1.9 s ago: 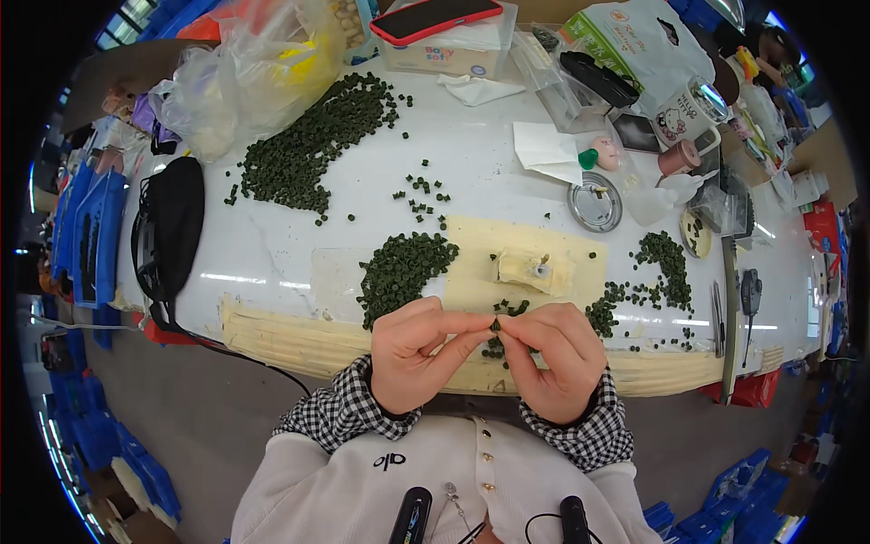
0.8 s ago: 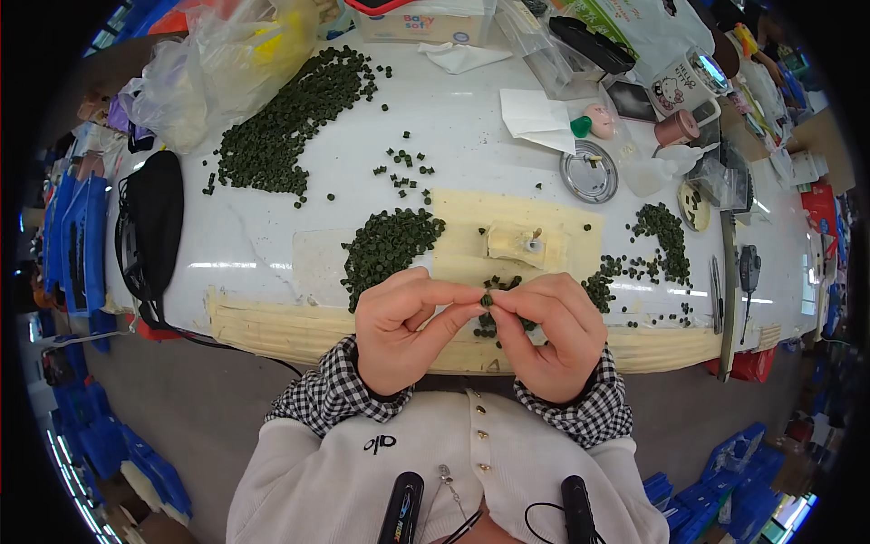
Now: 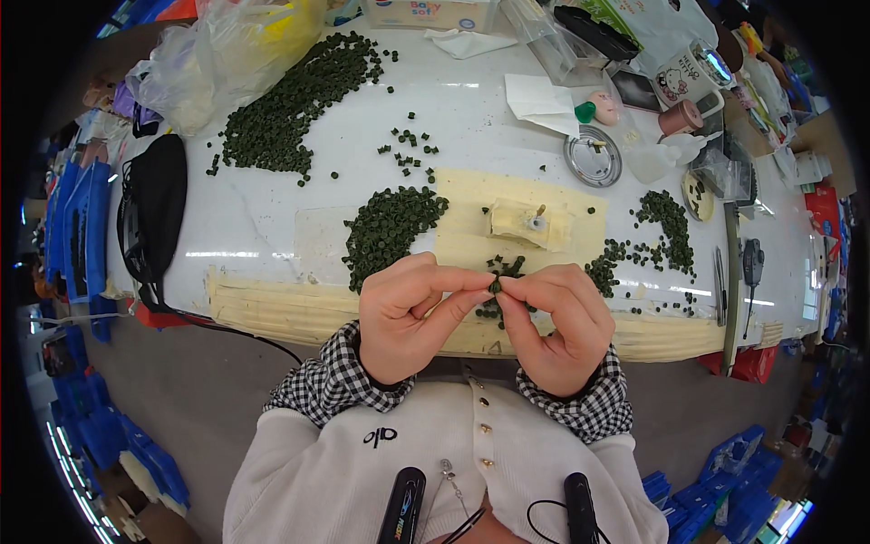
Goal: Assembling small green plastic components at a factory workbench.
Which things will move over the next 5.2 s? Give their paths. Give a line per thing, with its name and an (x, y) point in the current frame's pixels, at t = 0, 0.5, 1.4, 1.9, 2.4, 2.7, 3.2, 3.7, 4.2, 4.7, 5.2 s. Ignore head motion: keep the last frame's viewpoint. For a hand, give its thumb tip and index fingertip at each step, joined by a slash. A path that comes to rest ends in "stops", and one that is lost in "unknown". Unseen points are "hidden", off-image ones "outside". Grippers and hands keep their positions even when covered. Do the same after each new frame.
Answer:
small green plastic cap: hidden hidden hidden hidden hidden hidden hidden (474, 276) (487, 287) (496, 287) (498, 283)
tiny green plastic insert: hidden hidden hidden hidden (446, 287) (446, 287) (467, 286) (490, 285) (515, 284) (501, 287) hidden
left hand: (477, 297)/(484, 275) (476, 296)/(487, 276) (476, 301)/(486, 279) (465, 293)/(474, 281) (402, 237)/(423, 211) (391, 233)/(418, 220) (395, 241)/(423, 221) (451, 273)/(478, 259) (468, 287)/(483, 276) (476, 287)/(487, 281) (478, 280)/(491, 275)
right hand: (508, 296)/(514, 283) (507, 297)/(511, 285) (507, 298)/(510, 284) (609, 273)/(617, 261) (585, 301)/(590, 294) (579, 302)/(587, 295) (463, 327)/(461, 314) (512, 302)/(512, 281) (513, 295)/(511, 277) (502, 301)/(504, 282) (499, 308)/(499, 284)

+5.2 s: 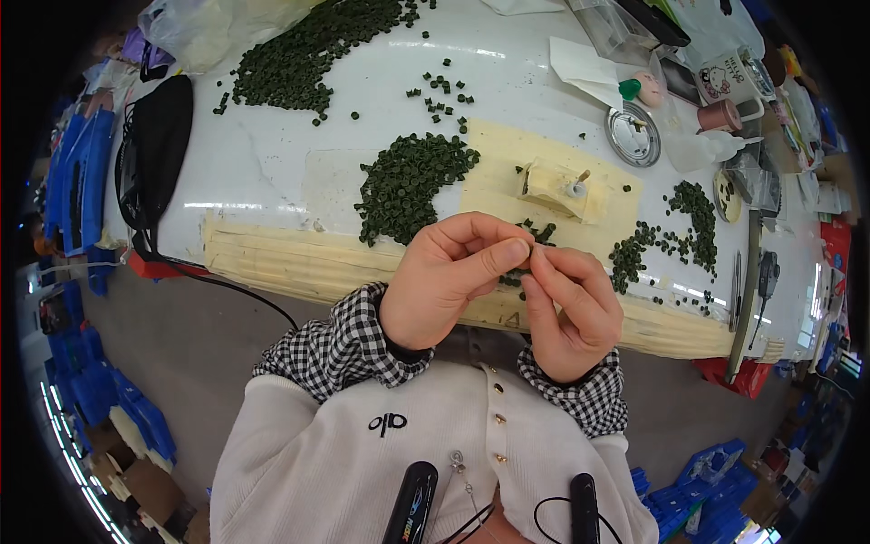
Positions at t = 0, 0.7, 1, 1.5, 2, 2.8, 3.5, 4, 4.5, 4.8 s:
wooden-handled needle applicator: (583, 177) (583, 177) (583, 177) (583, 177) (583, 177) (583, 177) (574, 246) (575, 245) (584, 180) (591, 196)
left hand: (509, 243)/(523, 239) (512, 264)/(522, 241) (513, 266)/(519, 242) (510, 263)/(517, 239) (511, 273)/(523, 248) (502, 259)/(510, 235) (501, 264)/(516, 241) (503, 266)/(514, 242) (497, 255)/(507, 230) (498, 255)/(505, 226)
right hand: (526, 277)/(533, 249) (529, 282)/(534, 252) (530, 283)/(533, 254) (532, 281)/(536, 251) (535, 273)/(545, 258) (602, 193)/(609, 174) (567, 244)/(568, 236) (570, 240)/(575, 231) (596, 186)/(606, 172) (560, 257)/(564, 236)

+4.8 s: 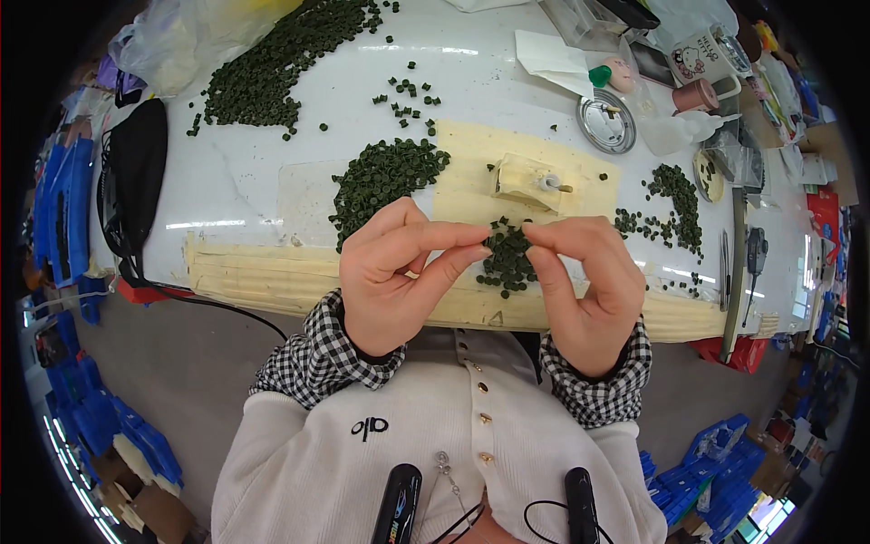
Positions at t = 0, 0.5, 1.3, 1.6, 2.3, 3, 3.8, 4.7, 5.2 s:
left hand: (473, 255)/(478, 226) (472, 255)/(480, 228) (476, 263)/(475, 237) (476, 263)/(472, 241) (471, 259)/(474, 238) (475, 263)/(475, 243) (478, 265)/(488, 247) (439, 244)/(447, 224) (395, 239)/(401, 195)
right hand: (537, 252)/(539, 231) (500, 280)/(493, 242) (506, 282)/(499, 243) (505, 283)/(498, 244) (501, 285)/(494, 248) (506, 286)/(498, 249) outside outside outside

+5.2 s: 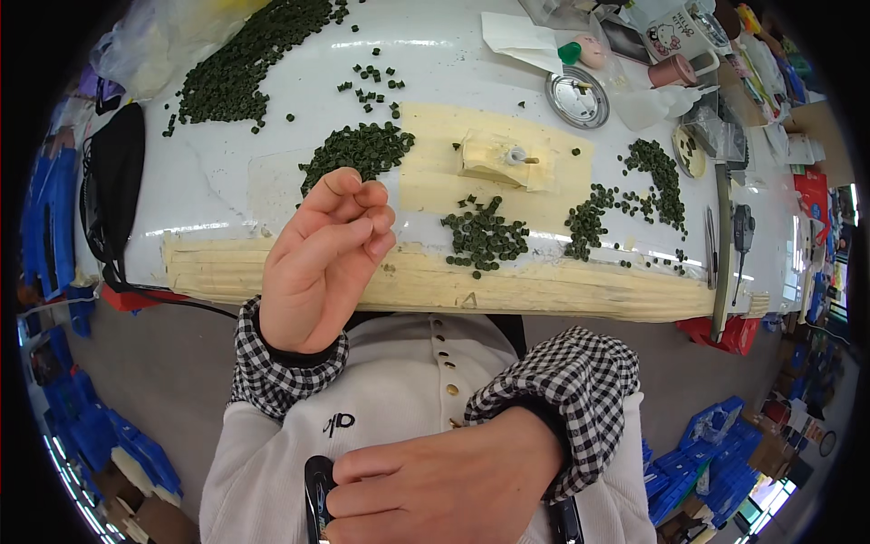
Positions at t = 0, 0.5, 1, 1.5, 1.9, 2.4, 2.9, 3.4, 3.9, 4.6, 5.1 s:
small green plastic cap: hidden hidden hidden hidden hidden hidden hidden (424, 232) (431, 237) (450, 243) (458, 242)
left hand: (357, 221)/(361, 176) (344, 204)/(366, 178) (324, 188)/(356, 195) (302, 193)/(327, 233) (339, 200)/(363, 216) (360, 226)/(384, 231) (394, 238)/(422, 210) (407, 234)/(428, 215) (413, 238)/(433, 219) (431, 245)/(452, 228) (438, 240)/(460, 232)
right hand: outside outside outside outside (628, 212)/(632, 206) (618, 191)/(625, 196) (530, 249)/(529, 227) (482, 254)/(471, 230) (473, 255)/(468, 234) (472, 257)/(471, 234) (473, 251)/(479, 237)

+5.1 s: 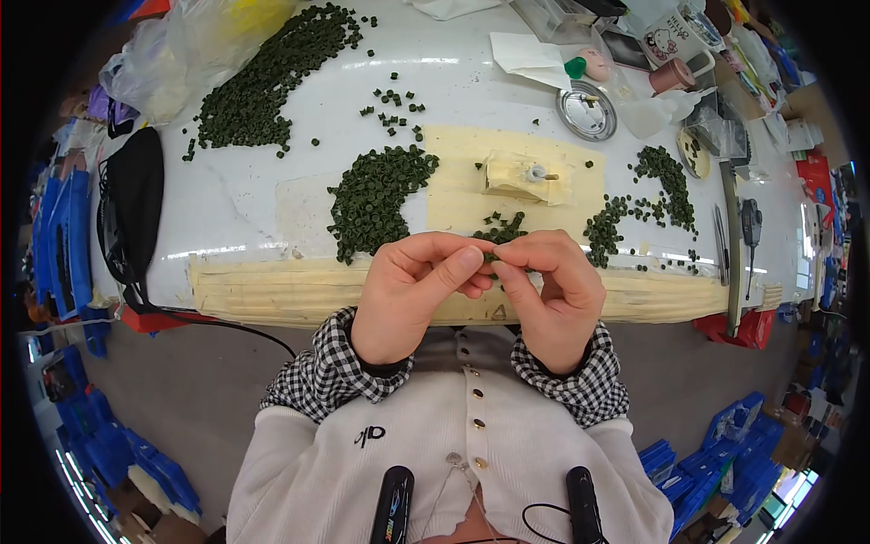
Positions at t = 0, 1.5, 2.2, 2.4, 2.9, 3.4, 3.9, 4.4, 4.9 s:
left hand: (469, 256)/(487, 248) (460, 240)/(479, 236) (462, 256)/(474, 236) (465, 266)/(469, 240) (461, 271)/(466, 248) (461, 270)/(466, 245) (467, 282)/(474, 262) (468, 283)/(473, 266) (459, 263)/(466, 244)
right hand: (501, 265)/(506, 251) (494, 269)/(493, 242) (489, 277)/(485, 248) (489, 279)/(485, 250) (488, 280)/(477, 251) (488, 279)/(480, 248) (493, 275)/(497, 260) (494, 273)/(494, 261) (564, 187)/(572, 167)

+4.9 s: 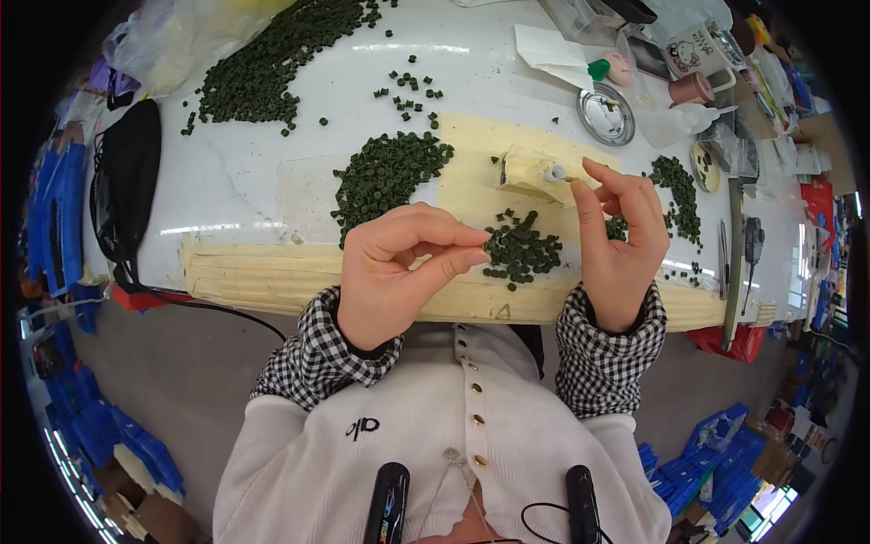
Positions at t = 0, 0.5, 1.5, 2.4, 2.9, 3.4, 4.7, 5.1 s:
wooden-handled needle applicator: (571, 180) (551, 243) (574, 188) (569, 167) stops
left hand: (470, 260)/(479, 241) (476, 259)/(485, 240) (471, 264)/(480, 246) (472, 258)/(479, 237) (469, 261)/(484, 245) (474, 261)/(484, 242) (396, 266)/(379, 242) (401, 249)/(392, 235)
right hand: (581, 190)/(591, 170) (567, 235)/(571, 224) (609, 186)/(609, 182) (506, 279)/(503, 243) (508, 279)/(500, 247) (511, 281)/(503, 248) (553, 253)/(551, 230) (543, 261)/(538, 239)

